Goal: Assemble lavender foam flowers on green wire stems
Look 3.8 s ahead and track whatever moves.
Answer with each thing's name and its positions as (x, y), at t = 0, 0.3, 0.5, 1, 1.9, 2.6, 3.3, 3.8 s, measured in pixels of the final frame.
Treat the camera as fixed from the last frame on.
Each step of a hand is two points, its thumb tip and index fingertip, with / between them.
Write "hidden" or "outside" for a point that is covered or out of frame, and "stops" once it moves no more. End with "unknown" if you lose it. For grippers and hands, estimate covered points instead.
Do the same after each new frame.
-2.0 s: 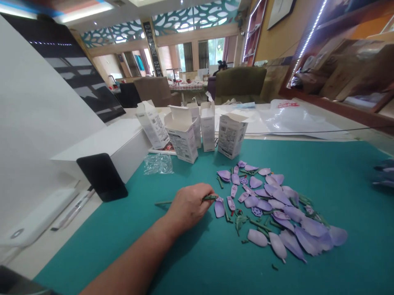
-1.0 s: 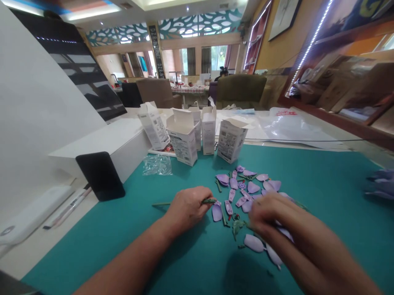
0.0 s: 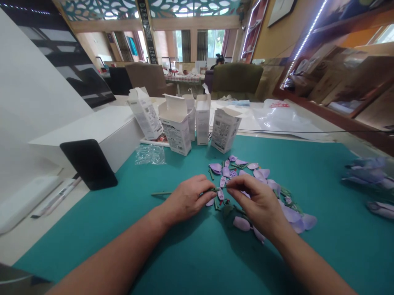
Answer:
left hand: (216, 194)/(216, 195) (216, 193)/(216, 195) (216, 193)/(216, 195) (217, 194)/(216, 196) (215, 194)/(217, 194) (207, 183)/(209, 184) stops
right hand: (231, 189)/(228, 189) (228, 189)/(226, 193) (228, 190)/(225, 192) (228, 191)/(226, 195) (222, 195)/(221, 187) (258, 173)/(253, 174) (250, 199)/(244, 203) (275, 188)/(267, 191)

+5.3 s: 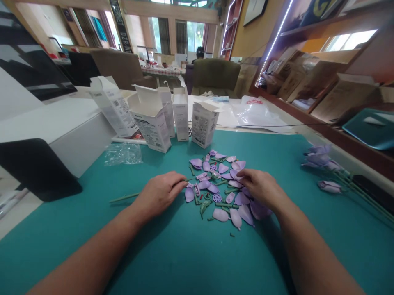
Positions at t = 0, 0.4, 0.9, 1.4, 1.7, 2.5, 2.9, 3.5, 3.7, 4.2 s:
long green stem: (134, 195) (136, 195) (136, 195) (137, 195) (138, 194) (138, 196) (138, 197) (138, 198) (138, 198) (136, 203)
small green connector piece: hidden hidden hidden hidden hidden hidden (240, 168) (200, 181) (199, 184) (197, 185)
left hand: (186, 183)/(187, 185) (187, 183)/(187, 185) (187, 184)/(188, 186) (188, 183)/(188, 185) (188, 183)/(188, 186) (189, 184)/(189, 187) (190, 186)/(190, 189) (192, 188)/(193, 189) stops
right hand: (243, 178)/(236, 177) (231, 182)/(222, 181) (254, 173)/(246, 172) (260, 169)/(250, 166) (271, 170)/(261, 168) (242, 170)/(241, 168) (242, 167)/(243, 169) (200, 184)/(199, 181) (199, 186)/(203, 183) (195, 188)/(200, 182)

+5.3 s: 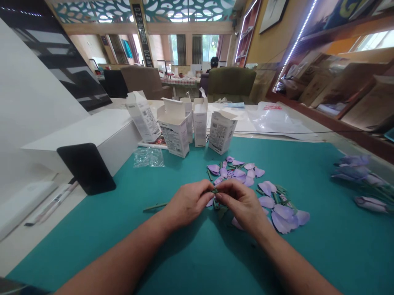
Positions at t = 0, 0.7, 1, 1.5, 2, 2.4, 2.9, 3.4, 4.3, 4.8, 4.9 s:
long green stem: (163, 206) (161, 211) (149, 210) (139, 213) (138, 208) (148, 202) (150, 198) (152, 199) (151, 204) stops
small green connector piece: hidden hidden hidden hidden hidden hidden (209, 154) (210, 163) (207, 175) stops
left hand: (212, 195)/(213, 197) (216, 191)/(213, 195) (209, 182)/(206, 187) (201, 177)/(198, 181) (196, 173)/(193, 178) (197, 175)/(196, 181) (198, 178)/(197, 183) (200, 180)/(199, 185) (204, 182)/(208, 182) stops
right hand: (215, 196)/(216, 192) (216, 196)/(210, 190) (242, 178)/(236, 176) (252, 206)/(249, 212) (240, 181)/(234, 183) (219, 160)/(215, 160) (214, 158)/(210, 160) (210, 164)/(210, 166) (210, 180)/(206, 176) (211, 181)/(205, 177) (211, 182)/(204, 178)

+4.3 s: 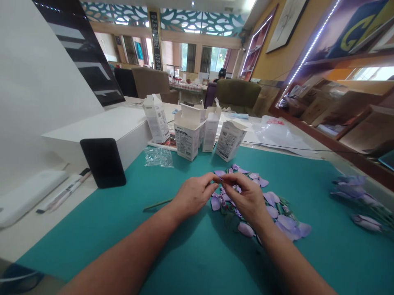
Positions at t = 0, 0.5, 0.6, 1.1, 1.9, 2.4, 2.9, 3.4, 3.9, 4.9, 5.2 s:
long green stem: (167, 202) (166, 202) (167, 202) (170, 202) (183, 199) (179, 198) stops
small green connector piece: (220, 179) (220, 180) (220, 181) (222, 187) hidden hidden hidden hidden hidden hidden hidden
left hand: (217, 185)/(220, 186) (217, 185)/(221, 186) (218, 185)/(221, 187) (223, 190)/(222, 195) (229, 195)/(225, 199) (226, 192)/(221, 196) (224, 190)/(221, 193) (225, 189)/(221, 194) stops
right hand: (224, 184)/(220, 179) (225, 185)/(219, 180) (225, 186)/(218, 182) (225, 188)/(223, 187) (235, 196)/(228, 195) (294, 175)/(287, 173) (296, 185)/(291, 187) (282, 186)/(277, 188) (254, 196)/(252, 196) (256, 192)/(243, 187) (254, 192)/(247, 190)

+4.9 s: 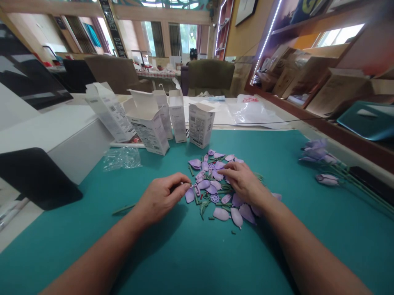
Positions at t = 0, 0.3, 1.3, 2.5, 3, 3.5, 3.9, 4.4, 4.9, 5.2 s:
long green stem: (131, 206) (130, 207) (132, 207) (136, 203) (135, 201) (133, 201) (132, 200) (131, 201) (124, 200) (123, 200)
left hand: (189, 185)/(190, 189) (189, 185)/(190, 189) (190, 189)/(194, 192) (192, 188)/(194, 192) (191, 187)/(193, 191) (189, 186)/(191, 190) (188, 184)/(189, 189) (186, 184)/(187, 188) (181, 180)/(182, 183) (179, 179)/(181, 183)
right hand: (228, 176)/(217, 173) (228, 175)/(223, 175) (222, 197)/(221, 201) (228, 182)/(224, 186) (218, 187)/(214, 189) (232, 181)/(235, 185) (224, 184)/(223, 183) (215, 180)/(209, 170) (202, 170)/(202, 168) (192, 170)/(192, 168)

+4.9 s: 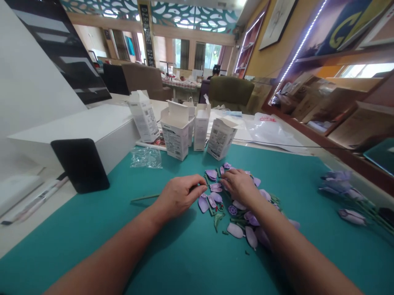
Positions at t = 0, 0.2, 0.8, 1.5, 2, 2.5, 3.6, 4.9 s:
small green connector piece: hidden hidden hidden (223, 167) (219, 167) (218, 187) (212, 192) (208, 186)
left hand: (206, 187)/(205, 191) (205, 186)/(204, 190) (203, 184)/(203, 189) (202, 183)/(203, 188) (204, 188)/(205, 192) (212, 195)/(212, 197) (212, 195)/(214, 193) (205, 190)/(209, 190)
right hand: (220, 181)/(219, 180) (209, 179)/(209, 177) (226, 167)/(222, 163) (226, 170)/(223, 169) (222, 171)/(219, 169) (218, 191)/(218, 187) (214, 196)/(212, 195) (216, 197)/(204, 187)

